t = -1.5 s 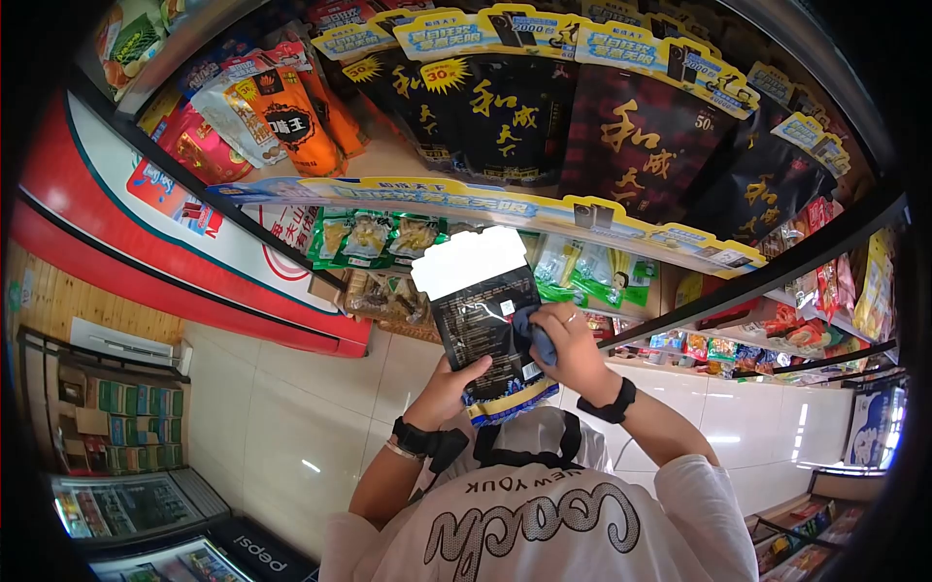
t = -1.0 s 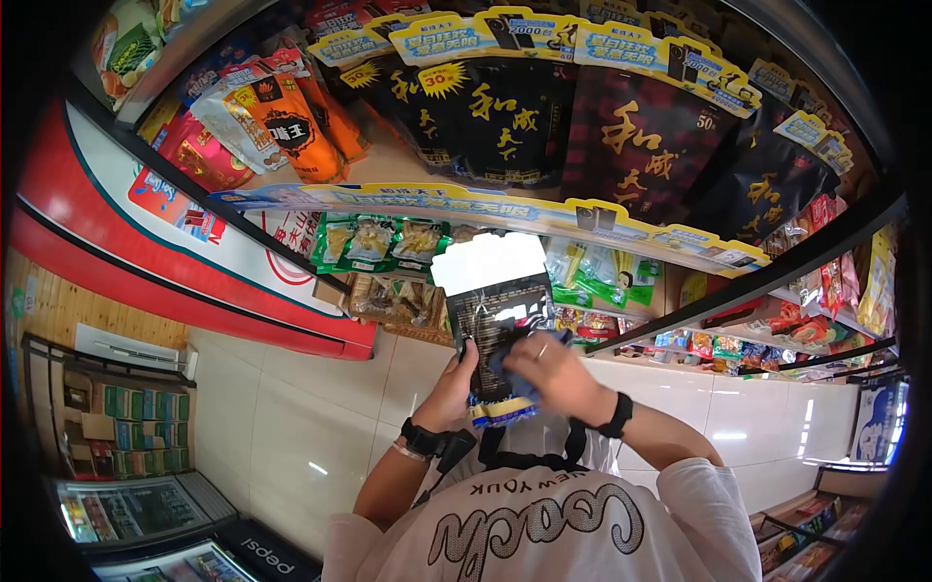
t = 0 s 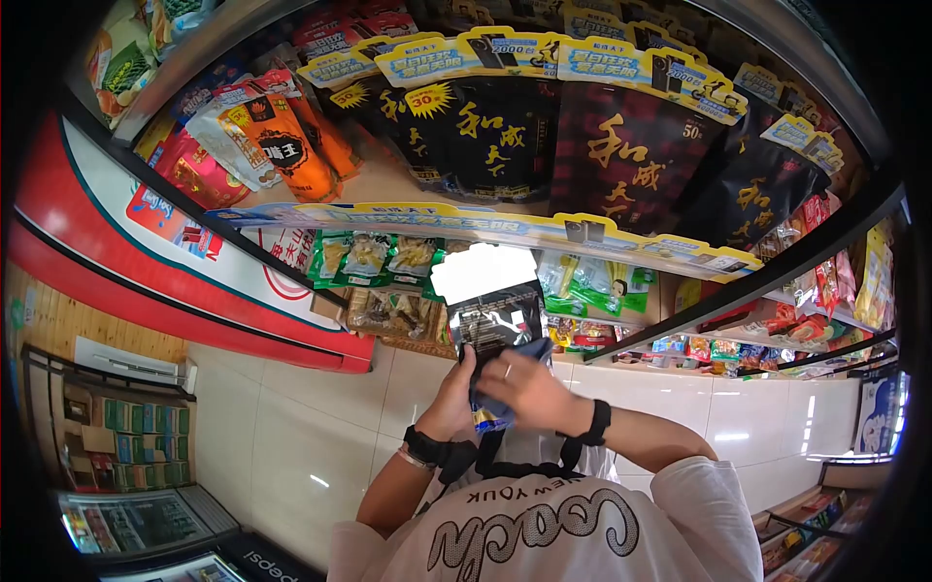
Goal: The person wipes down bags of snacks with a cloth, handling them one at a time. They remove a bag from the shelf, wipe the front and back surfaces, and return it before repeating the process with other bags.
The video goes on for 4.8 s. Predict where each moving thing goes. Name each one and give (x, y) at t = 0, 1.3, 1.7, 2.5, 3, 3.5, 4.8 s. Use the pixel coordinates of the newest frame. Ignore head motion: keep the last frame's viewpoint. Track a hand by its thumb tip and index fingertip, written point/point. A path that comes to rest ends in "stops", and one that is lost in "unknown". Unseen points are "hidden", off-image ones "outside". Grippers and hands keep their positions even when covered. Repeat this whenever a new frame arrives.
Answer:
black snack bag with yellow 50 price burst: (494, 332) (465, 330) (473, 333) (496, 358) (507, 359) (486, 354) (488, 332)
blue cloth: (513, 367) (527, 373) (538, 380) (508, 350) (513, 365) (529, 364) (501, 377)
left hand: (467, 346)/(501, 345) (433, 345)/(476, 338) (438, 343)/(486, 338) (497, 387)/(503, 367) (505, 389)/(511, 372) (485, 382)/(493, 366) (457, 348)/(497, 343)
right hand: (506, 406)/(481, 385) (525, 411)/(505, 399) (532, 414)/(512, 406) (516, 372)/(498, 338) (518, 371)/(498, 345) (535, 372)/(521, 344) (502, 400)/(479, 380)

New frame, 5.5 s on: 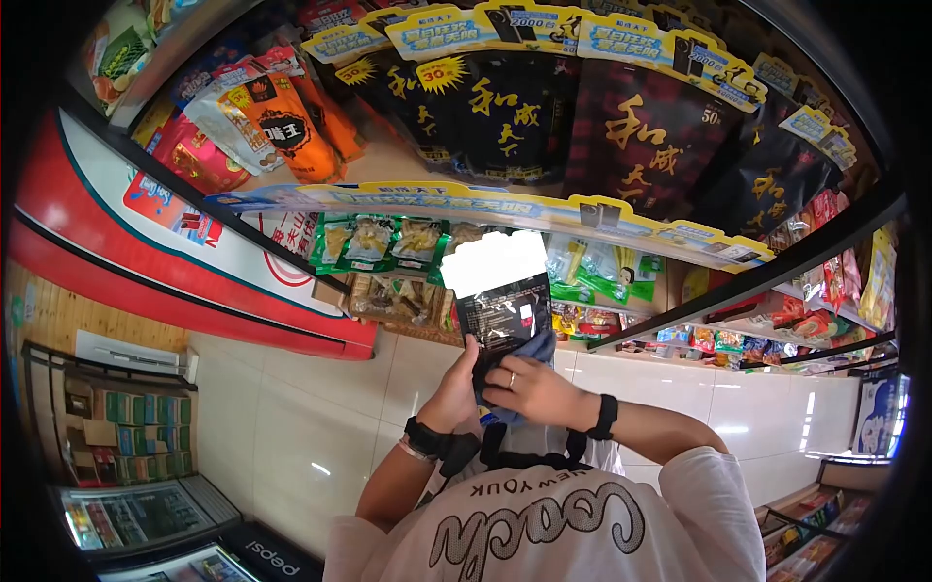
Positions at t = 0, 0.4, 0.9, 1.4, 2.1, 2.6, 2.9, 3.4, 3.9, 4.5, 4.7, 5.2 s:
black snack bag with yellow 50 price burst: (502, 317) (496, 318) (470, 310) (451, 341) (382, 240) (313, 73) (323, 81) (376, 85) (361, 91) (354, 94) (350, 100) (343, 104)
blue cloth: (521, 358) (513, 361) (498, 362) (521, 375) (511, 321) (506, 183) (512, 181) (516, 177) (515, 160) (518, 148) (505, 150) (454, 142)
left hand: (471, 332)/(513, 332) (469, 332)/(510, 328) (462, 337)/(507, 328) (438, 345)/(454, 316) (370, 288)/(362, 254) (280, 135)/(274, 106) (287, 132)/(285, 115) (331, 126)/(320, 113) (321, 107)/(311, 139) (317, 105)/(320, 123) (314, 112)/(316, 133) (303, 123)/(309, 138)
right hand: (509, 400)/(487, 388) (509, 383)/(491, 360) (489, 378)/(488, 342) (512, 386)/(497, 358) (474, 324)/(487, 297) (476, 176)/(497, 159) (487, 173)/(505, 157) (491, 169)/(511, 156) (494, 153)/(510, 135) (494, 142)/(520, 89) (484, 144)/(499, 88) (444, 142)/(431, 82)

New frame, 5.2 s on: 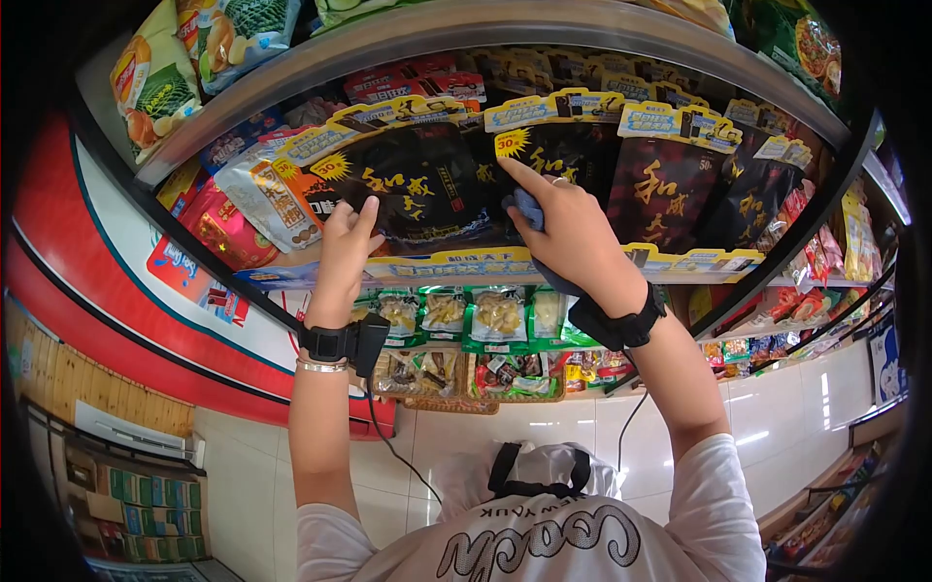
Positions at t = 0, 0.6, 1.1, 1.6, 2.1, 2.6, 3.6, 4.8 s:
black snack bag with yellow 50 price burst: (399, 180) (407, 177) (414, 176) (423, 183) (420, 180) (425, 179) stops
black snack bag with yellow 30 price burst: (559, 157) (559, 157) (559, 157) (559, 157) (559, 157) (559, 157) (559, 157) (503, 182)
blue cloth: (530, 212) (504, 189) (496, 185) (504, 184) (502, 192) (513, 200) (592, 224) (663, 255)
left hand: (372, 196)/(373, 212) (378, 201)/(380, 211) (389, 196)/(386, 207) (395, 200)/(380, 226) (392, 204)/(386, 217) (409, 193)/(388, 189) (519, 189)/(499, 162) (373, 210)/(354, 186)
right hand: (521, 213)/(507, 162) (501, 191)/(482, 125) (496, 194)/(482, 131) (488, 195)/(491, 159) (487, 204)/(490, 166) (497, 208)/(503, 187) (571, 216)/(579, 197) (637, 249)/(647, 224)

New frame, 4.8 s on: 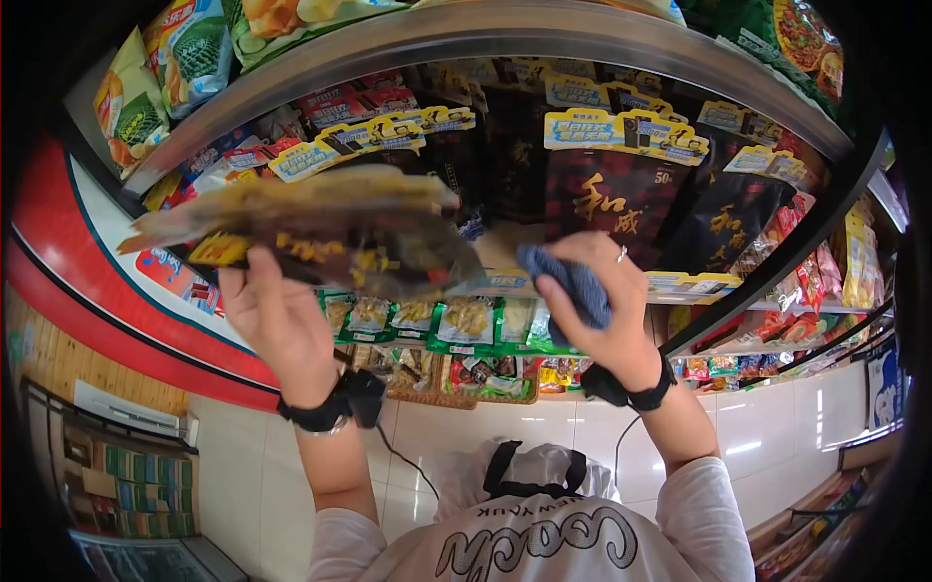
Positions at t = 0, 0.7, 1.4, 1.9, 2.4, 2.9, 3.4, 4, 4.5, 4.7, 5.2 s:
black snack bag with yellow 30 price burst: (323, 240) (480, 393) (506, 384) (519, 388) (519, 389) (515, 391) (515, 384) (510, 387) (505, 378) (505, 385) (509, 377)
blue cloth: (574, 288) (544, 393) (522, 382) (514, 401) (504, 399) (517, 365) (514, 385) (514, 382) (506, 415) (543, 372) (506, 429)
left hand: (257, 254)/(247, 231) (467, 411)/(473, 394) (501, 407)/(500, 390) (512, 413)/(508, 387) (508, 414)/(507, 395) (512, 416)/(514, 406) (509, 406)/(511, 394) (485, 393)/(500, 389) (480, 385)/(496, 380) (478, 390)/(494, 387) (480, 383)/(498, 379)
right hand: (545, 279)/(554, 253) (508, 399)/(513, 377) (519, 389)/(509, 364) (508, 408)/(497, 391) (496, 405)/(490, 391) (517, 374)/(525, 342) (528, 396)/(514, 372) (532, 406)/(514, 379) (533, 434)/(510, 410) (550, 396)/(537, 370) (525, 448)/(498, 428)

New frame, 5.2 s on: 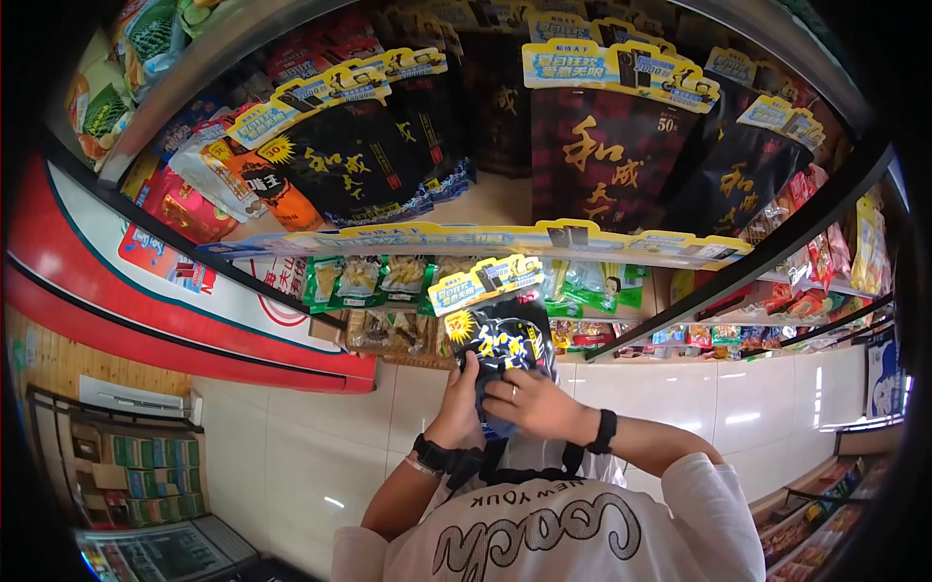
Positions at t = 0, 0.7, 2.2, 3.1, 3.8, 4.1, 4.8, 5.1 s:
black snack bag with yellow 30 price burst: (498, 343) (476, 346) (486, 357) (476, 334) (492, 354) stops
blue cloth: (495, 400) (537, 410) (566, 349) (492, 387) (498, 375) (498, 377) (524, 356) (516, 385)
left hand: (467, 351)/(488, 346) (441, 348)/(470, 338) (450, 357)/(474, 354) (462, 355)/(498, 353) (465, 352)/(502, 349) stops
right hand: (517, 421)/(487, 400) (535, 426)/(518, 421) (559, 356)/(561, 330) (505, 400)/(481, 380) (512, 384)/(488, 358) (519, 387)/(492, 358) (538, 370)/(519, 343) (532, 398)/(508, 375)

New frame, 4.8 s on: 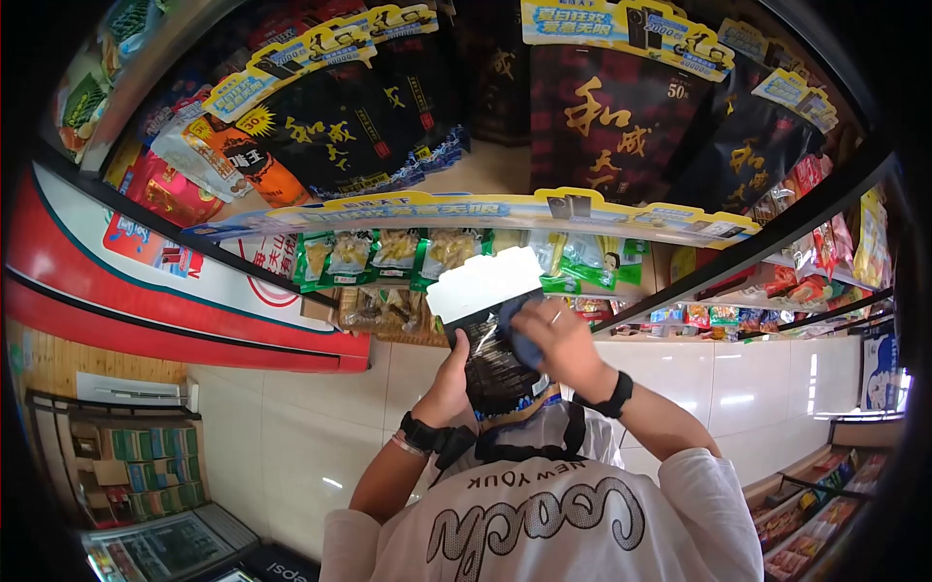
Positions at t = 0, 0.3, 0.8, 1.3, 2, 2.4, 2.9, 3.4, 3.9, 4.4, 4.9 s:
black snack bag with yellow 30 price burst: (495, 335) (495, 334) (487, 333) (488, 331) (479, 326) (477, 339) (468, 316) (446, 345) (380, 221) (353, 47) (412, 72)
blue cloth: (521, 335) (513, 365) (511, 356) (497, 406) (518, 394) (519, 387) (500, 374) (541, 384) (566, 328) (580, 316) (591, 322)
left hand: (461, 328)/(503, 329) (458, 327)/(501, 325) (449, 329)/(496, 324) (451, 324)/(500, 324) (441, 317)/(492, 313) (433, 330)/(478, 325) (467, 329)/(511, 325) (478, 372)/(467, 334) (376, 307)/(372, 279) (337, 114)/(328, 82) (392, 124)/(382, 89)
right hand: (536, 350)/(516, 321) (530, 379)/(505, 355) (524, 373)/(500, 342) (510, 409)/(481, 396) (519, 415)/(499, 408) (531, 396)/(509, 380) (490, 399)/(494, 356) (532, 392)/(515, 363) (538, 325)/(546, 302) (557, 312)/(564, 289) (568, 316)/(578, 294)

